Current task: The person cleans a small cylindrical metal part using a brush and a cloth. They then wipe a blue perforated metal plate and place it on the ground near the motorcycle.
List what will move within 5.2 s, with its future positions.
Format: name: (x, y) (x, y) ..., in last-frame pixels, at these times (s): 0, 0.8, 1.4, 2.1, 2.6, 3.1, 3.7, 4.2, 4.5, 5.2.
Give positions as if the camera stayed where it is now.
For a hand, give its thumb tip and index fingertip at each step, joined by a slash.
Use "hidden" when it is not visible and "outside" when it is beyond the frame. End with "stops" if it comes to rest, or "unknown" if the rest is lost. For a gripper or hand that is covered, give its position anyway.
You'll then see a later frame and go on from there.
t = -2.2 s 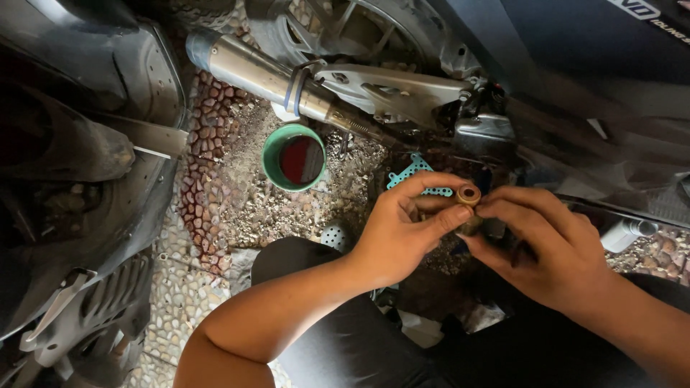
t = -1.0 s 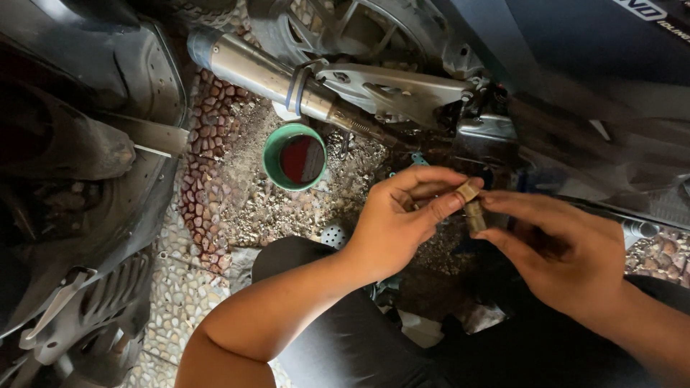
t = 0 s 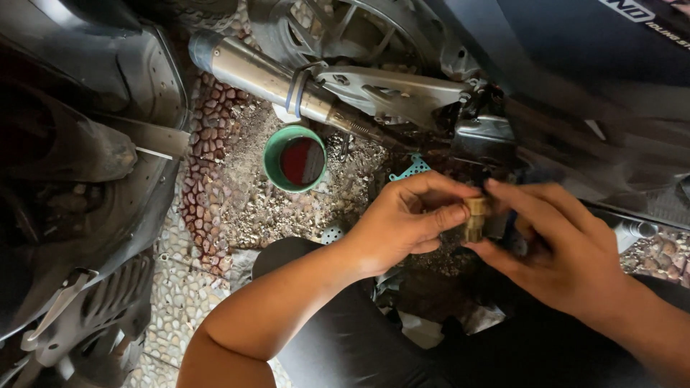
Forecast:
small brass-colored cylindrical part: (475, 218) (485, 253) (486, 229) (469, 213) (476, 224) (476, 246) (483, 243) (478, 242) (488, 224) (493, 207)
left hand: (461, 212)/(472, 198) (470, 261)/(502, 225) (473, 244)/(483, 200) (470, 230)/(461, 184) (465, 213)/(480, 192) (464, 223)/(481, 202) (467, 229)/(495, 191) (466, 224)/(479, 201) (472, 225)/(485, 214) (478, 234)/(483, 225)
right hand: (479, 245)/(492, 186) (488, 280)/(494, 226) (481, 253)/(494, 205) (469, 248)/(477, 200) (476, 243)/(485, 197) (479, 267)/(486, 215) (484, 267)/(492, 214) (479, 263)/(483, 212) (481, 244)/(493, 201) (487, 234)/(506, 186)

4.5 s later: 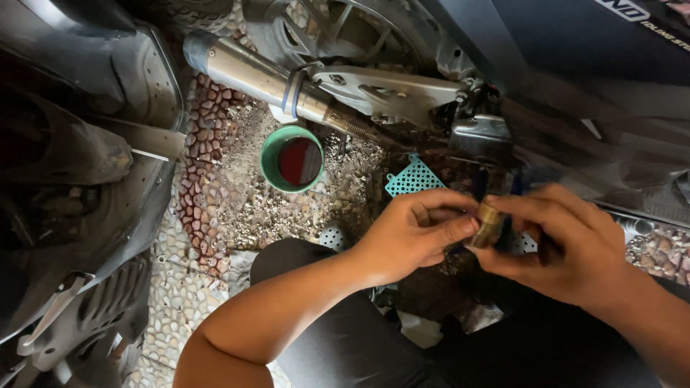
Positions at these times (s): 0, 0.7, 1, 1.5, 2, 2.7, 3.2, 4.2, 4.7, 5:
small brass-colored cylindrical part: (486, 224) (491, 207) (483, 213) (482, 214) (486, 224) (479, 214) (482, 225) (479, 203) (489, 208) (515, 188)
left hand: (470, 225)/(483, 214) (476, 235)/(482, 225) (476, 234)/(473, 223) (476, 235)/(475, 227) (470, 228)/(489, 234) (466, 226)/(488, 224) (462, 223)/(496, 238) (468, 219)/(476, 216) (454, 200)/(479, 214) (422, 162)/(459, 184)
right hand: (479, 244)/(491, 202) (485, 234)/(504, 186) (474, 247)/(486, 198) (473, 249)/(487, 200) (479, 246)/(496, 199) (476, 242)/(484, 184) (480, 244)/(491, 192) (473, 228)/(482, 182) (483, 231)/(499, 180) (532, 214)/(501, 174)

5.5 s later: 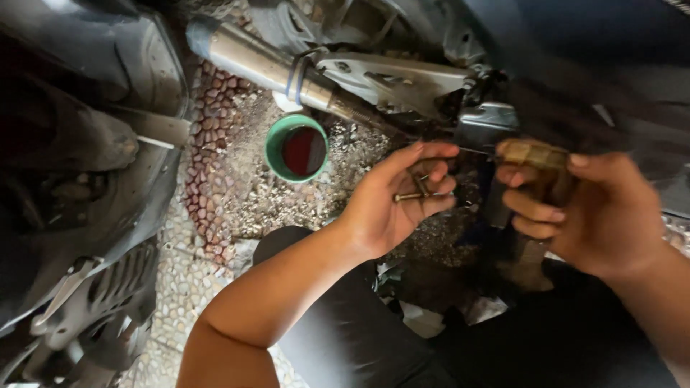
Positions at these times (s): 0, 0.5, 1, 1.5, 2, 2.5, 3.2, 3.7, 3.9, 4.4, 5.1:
pair of metal bolts: (414, 191) (403, 184) (390, 135) (360, 140) (363, 142) (374, 147) (377, 150) (377, 147) (374, 146) (373, 142) (379, 146)
small silver wrench: hidden hidden hidden (415, 222) (431, 209) (445, 197) (444, 194) hidden hidden hidden hidden
left hand: (415, 146)/(451, 152) (402, 139)/(436, 137) (375, 92)/(406, 90) (349, 100)/(373, 98) (353, 102)/(376, 104) (366, 106)/(387, 111) (369, 111)/(393, 113) (370, 108)/(394, 109) (365, 107)/(390, 107) (364, 103)/(390, 105) (371, 106)/(398, 104)
right hand: (576, 159)/(500, 156) (549, 160)/(518, 156) (474, 189)/(464, 190) (443, 216)/(449, 219) (451, 210)/(458, 218) (446, 211)/(457, 207) (452, 206)/(459, 208) (437, 191)/(441, 189) (418, 181)/(425, 175) (417, 192)/(425, 180) (417, 202)/(418, 195)

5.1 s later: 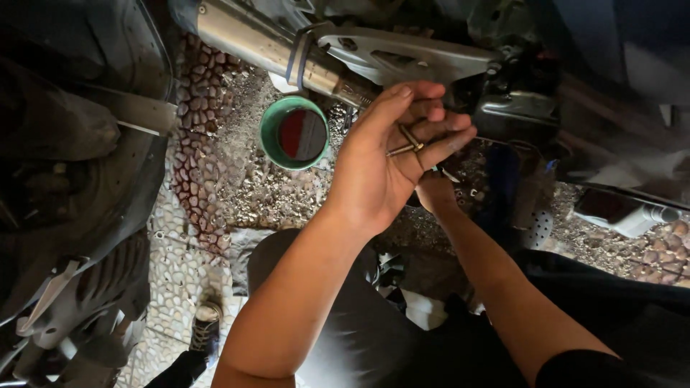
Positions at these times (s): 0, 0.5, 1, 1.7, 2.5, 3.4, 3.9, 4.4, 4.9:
pair of metal bolts: (408, 143) (418, 144) (414, 142) (459, 166) (507, 197) (545, 165) (483, 120) (474, 130) (472, 113)
left hand: (400, 95)/(432, 93) (410, 95)/(445, 94) (408, 90)/(444, 91) (445, 91)/(510, 86) (479, 117)/(577, 114) (524, 176)/(533, 152) (473, 121)/(477, 113) (459, 126)/(465, 117) (458, 111)/(462, 100)
right hand: (421, 186)/(422, 179) (452, 172)/(457, 166) (486, 172)/(495, 170) (471, 255)/(472, 241) (527, 190)/(530, 180) (572, 193)/(568, 166) (620, 225)/(612, 226) (572, 211)/(567, 213) (502, 182)/(501, 185)

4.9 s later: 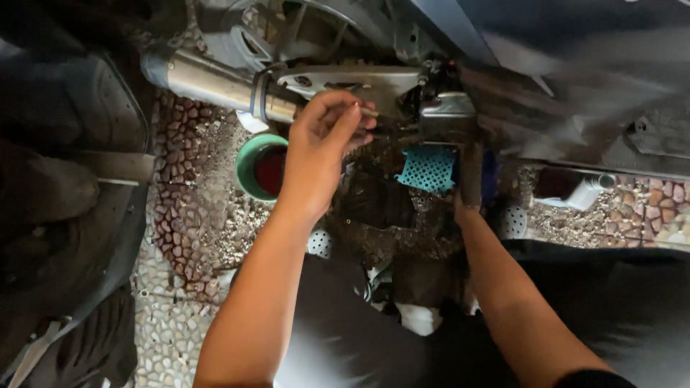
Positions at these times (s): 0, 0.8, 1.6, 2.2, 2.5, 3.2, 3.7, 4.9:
blue perforated metal plate: (428, 169) (426, 158) (415, 193) (423, 185) (362, 238) hidden hidden hidden
pair of metal bolts: (367, 111) (357, 100) (347, 111) hidden hidden hidden hidden hidden
left hand: (354, 111)/(357, 102) (346, 99)/(351, 92) (337, 101)/(346, 96) (348, 144)/(361, 142) (376, 170)/(378, 166) (374, 179)/(374, 174) (375, 169)/(375, 161) (380, 168)/(396, 161)
right hand: (456, 183)/(457, 186) (440, 172)/(454, 181) (429, 203)/(432, 216) (513, 191)/(511, 208) (525, 184)/(518, 192) (533, 177)/(529, 181) (542, 178)/(556, 170) (602, 153)/(596, 132)

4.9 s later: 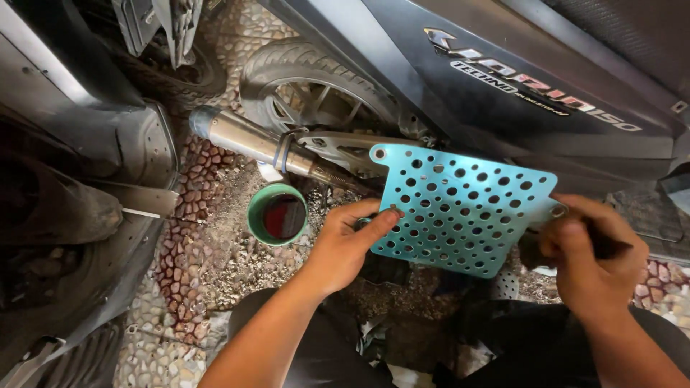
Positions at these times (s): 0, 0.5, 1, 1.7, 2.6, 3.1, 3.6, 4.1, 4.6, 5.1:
blue perforated metal plate: (461, 211) (467, 212) (464, 214) (462, 215) (468, 230) (416, 213) (387, 262) (385, 263) (384, 263) (422, 248)
left hand: (393, 219)/(405, 215) (402, 223)/(413, 219) (397, 218)/(408, 216) (394, 216)/(407, 215) (422, 273)/(428, 245) (375, 210)/(370, 217) (363, 201)/(360, 200) (374, 207)/(372, 201) (383, 209)/(380, 204) (383, 208)/(381, 203)
right hand: (568, 222)/(562, 205) (551, 214)/(547, 213) (565, 223)/(560, 235) (559, 219)/(556, 229) (513, 216)/(520, 225) (460, 255)/(447, 257) (402, 276)/(403, 285) (411, 267)/(417, 271) (406, 263)/(416, 269) (440, 251)/(442, 256)

